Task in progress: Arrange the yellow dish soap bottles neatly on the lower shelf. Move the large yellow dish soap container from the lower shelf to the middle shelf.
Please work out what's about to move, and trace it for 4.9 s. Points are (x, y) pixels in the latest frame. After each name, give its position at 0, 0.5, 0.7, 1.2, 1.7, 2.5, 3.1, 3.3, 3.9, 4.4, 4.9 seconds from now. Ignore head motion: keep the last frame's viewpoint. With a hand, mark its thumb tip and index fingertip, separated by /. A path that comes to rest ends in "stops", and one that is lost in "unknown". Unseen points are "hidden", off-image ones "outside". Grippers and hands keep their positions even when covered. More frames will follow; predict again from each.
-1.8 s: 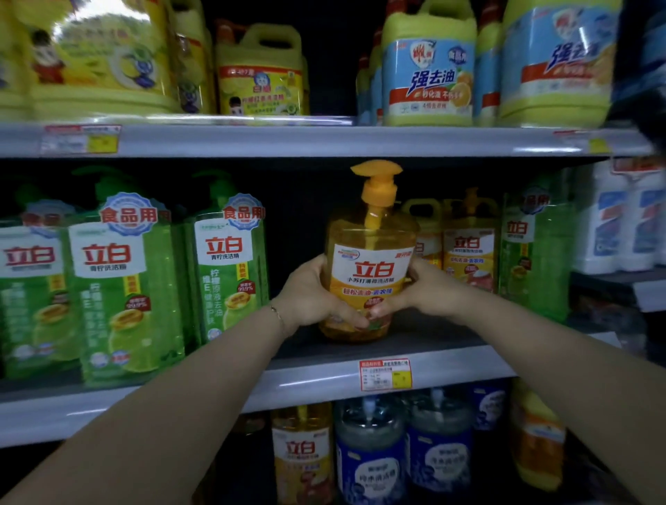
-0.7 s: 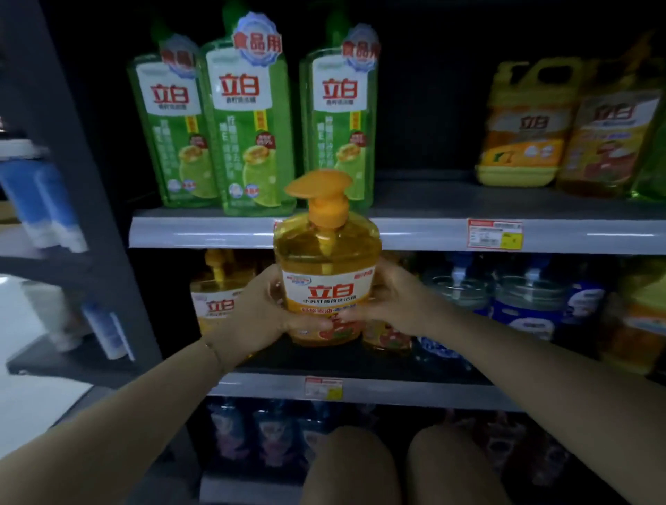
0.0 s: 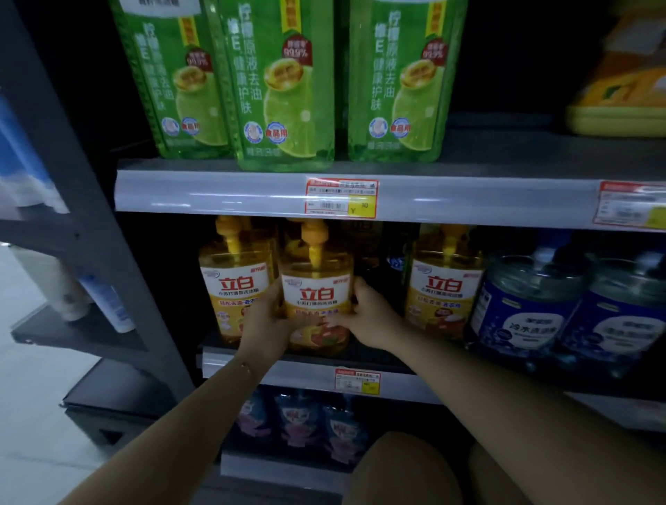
yellow dish soap pump bottle: (316, 295) (304, 280) (301, 277) (304, 269) (316, 270) stops
left hand: (316, 320)/(305, 284) (290, 300)/(278, 304) (292, 298)/(280, 302) (316, 291)/(300, 279) (350, 280)/(351, 253) outside outside outside outside outside unknown
right hand: (323, 317)/(332, 282) (312, 306)/(327, 277) (311, 303)/(327, 273) (320, 310)/(331, 275) (372, 282)/(368, 261) outside outside outside outside outside outside

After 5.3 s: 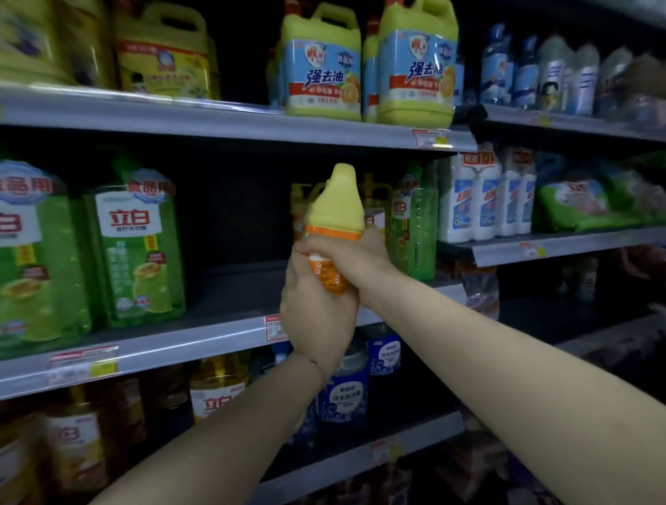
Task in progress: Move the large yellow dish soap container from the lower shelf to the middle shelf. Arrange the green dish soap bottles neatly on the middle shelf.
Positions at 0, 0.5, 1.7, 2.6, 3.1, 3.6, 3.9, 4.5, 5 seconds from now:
large yellow jug with orange label: (335, 234) (317, 238) (319, 234) stops
green dish soap pump bottle: (413, 227) (413, 227) (413, 227) (409, 226) (413, 229) (402, 246) (370, 269) (199, 257) (129, 244)
left hand: (350, 269)/(312, 245) (345, 277)/(292, 221) (311, 265)/(292, 237) (335, 268)/(337, 256) (345, 276)/(352, 260) (367, 223)/(374, 254) (375, 246)/(370, 259) (173, 277)/(180, 269) (106, 270)/(74, 229)
right hand: (292, 243)/(332, 233) (315, 232)/(314, 219) (339, 261)/(339, 261) (402, 240)/(428, 227) (394, 242)/(425, 237) (407, 227)/(391, 235) (372, 253)/(356, 254) (182, 283)/(184, 265) (118, 285)/(142, 245)

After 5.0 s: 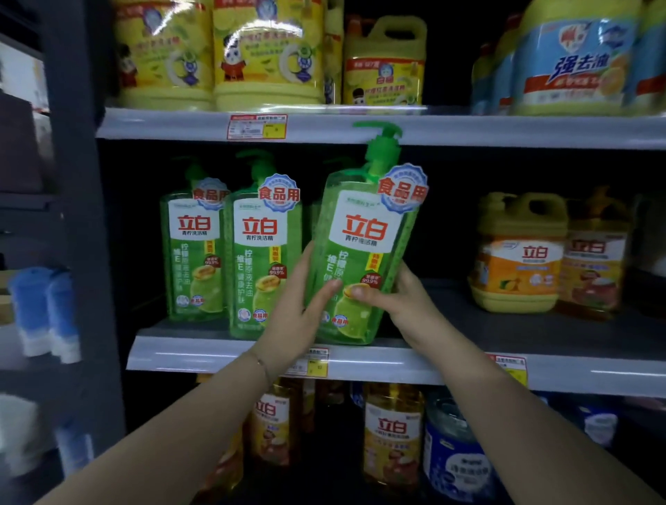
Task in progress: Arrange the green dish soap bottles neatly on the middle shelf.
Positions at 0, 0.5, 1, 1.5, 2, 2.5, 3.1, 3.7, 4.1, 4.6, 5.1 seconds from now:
green dish soap pump bottle: (359, 255) (345, 258) (191, 239) (166, 250) (169, 246) (173, 247) (167, 247) (160, 243) (164, 250) (168, 253) (168, 255)
left hand: (341, 279)/(317, 237) (334, 285)/(306, 252) (170, 268)/(156, 246) (150, 273)/(145, 256) (169, 265)/(138, 238) (172, 265)/(124, 239) (193, 268)/(156, 250) (171, 262)/(136, 238) (172, 269)/(146, 251) (172, 273)/(152, 259) (172, 274)/(145, 254)
right hand: (348, 295)/(361, 256) (346, 299)/(362, 247) (191, 292)/(230, 220) (165, 288)/(206, 222) (179, 301)/(212, 255) (178, 297)/(207, 252) (177, 311)/(198, 260) (172, 308)/(184, 262) (170, 315)/(183, 265) (169, 314)/(183, 266) (169, 322)/(185, 252)

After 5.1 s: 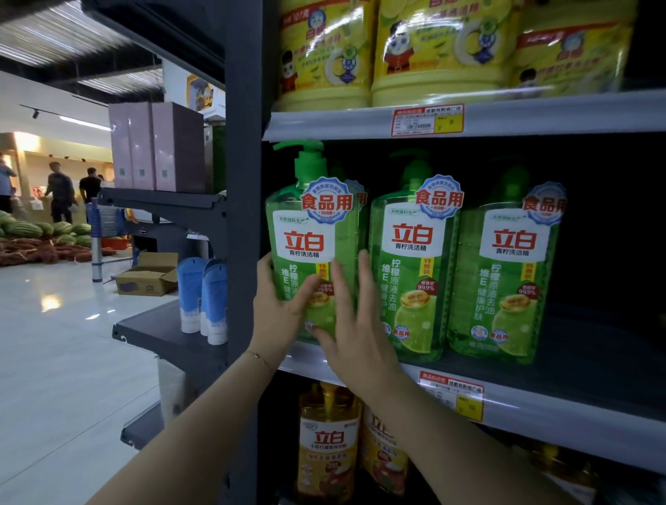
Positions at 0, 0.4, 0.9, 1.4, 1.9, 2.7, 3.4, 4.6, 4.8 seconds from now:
green dish soap pump bottle: (314, 258) (257, 258) (357, 259) (497, 264) (562, 269) (558, 284) (565, 284) (475, 273) (473, 273)
left hand: (319, 279)/(290, 254) (284, 283)/(249, 271) (396, 290)/(345, 260) (602, 282)/(497, 243) (576, 290)/(572, 242) (544, 339)/(549, 281) (543, 324)/(479, 240) (523, 317)/(504, 256) (522, 318)/(504, 256)
right hand: (309, 326)/(335, 258) (293, 309)/(314, 237) (378, 330)/(406, 242) (540, 328)/(561, 250) (625, 320)/(637, 243) (610, 286)/(634, 244) (624, 291)/(628, 270) (517, 288)/(524, 262) (524, 290)/(523, 265)

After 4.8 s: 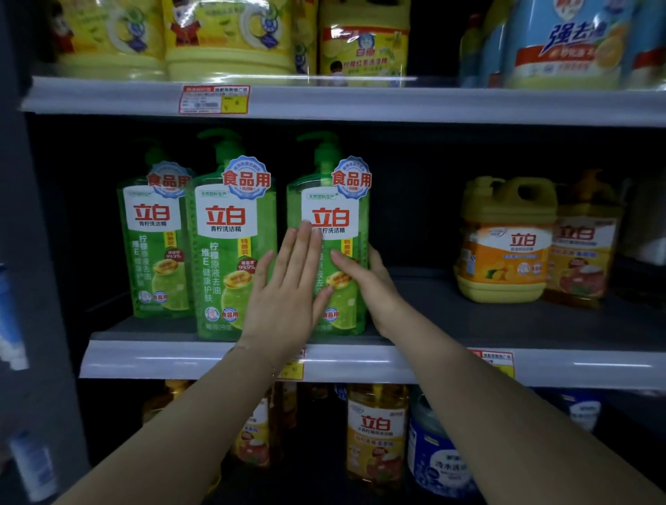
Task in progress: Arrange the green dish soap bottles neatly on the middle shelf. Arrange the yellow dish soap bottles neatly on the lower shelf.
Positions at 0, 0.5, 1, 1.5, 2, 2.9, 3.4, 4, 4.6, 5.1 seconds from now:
yellow dish soap pump bottle: (582, 250) (582, 250) (582, 250) (578, 247) (580, 249) (599, 251) (539, 265) (274, 407) (299, 446) (315, 422)
left hand: (331, 283)/(312, 231) (346, 303)/(346, 261) (501, 298)/(490, 272) (566, 273)/(556, 262) (567, 276)/(562, 253) (582, 293)/(539, 247) (537, 322)/(524, 264) (286, 480)/(259, 396) (293, 486)/(280, 431) (316, 446)/(290, 410)
right hand: (327, 258)/(342, 238) (352, 279)/(361, 289) (534, 296)/(538, 286) (559, 268)/(595, 259) (550, 254)/(595, 239) (585, 272)/(617, 225) (548, 308)/(572, 225) (285, 479)/(300, 370) (301, 474)/(314, 429) (322, 445)/(328, 417)

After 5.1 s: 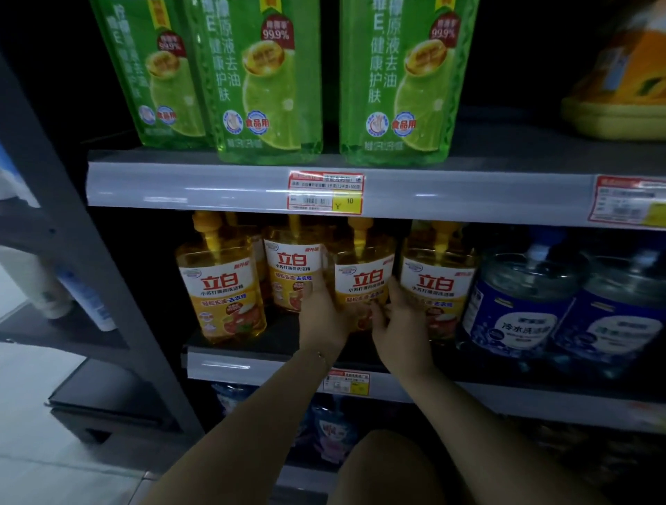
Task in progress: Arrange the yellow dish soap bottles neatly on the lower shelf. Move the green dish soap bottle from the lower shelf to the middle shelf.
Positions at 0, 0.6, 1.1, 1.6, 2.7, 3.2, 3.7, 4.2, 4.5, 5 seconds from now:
yellow dish soap pump bottle: (362, 281) (365, 275) (298, 293) (279, 293) stops
yellow dish soap pump bottle: (436, 286) (436, 286) (436, 286) (436, 286) (400, 289) (366, 274) (368, 270) (365, 270) (365, 266) (346, 277)
green dish soap pump bottle: hidden hidden hidden hidden (448, 260) (448, 260) (441, 261) (428, 262) (431, 269) (415, 300)
left hand: (363, 304)/(334, 269) (356, 304)/(332, 276) (283, 321)/(231, 290) (262, 321)/(205, 291) (402, 323)/(365, 275) (364, 311)/(332, 292) (376, 302)/(336, 292) (373, 299)/(330, 287) (373, 293)/(328, 285) (403, 343)/(358, 320)
right hand: (370, 302)/(377, 276) (353, 317)/(379, 269) (306, 322)/(316, 290) (297, 336)/(306, 289) (397, 328)/(414, 304) (361, 316)/(370, 293) (412, 278)/(462, 253) (400, 267)/(439, 252) (399, 269)/(439, 252) (390, 321)/(422, 290)

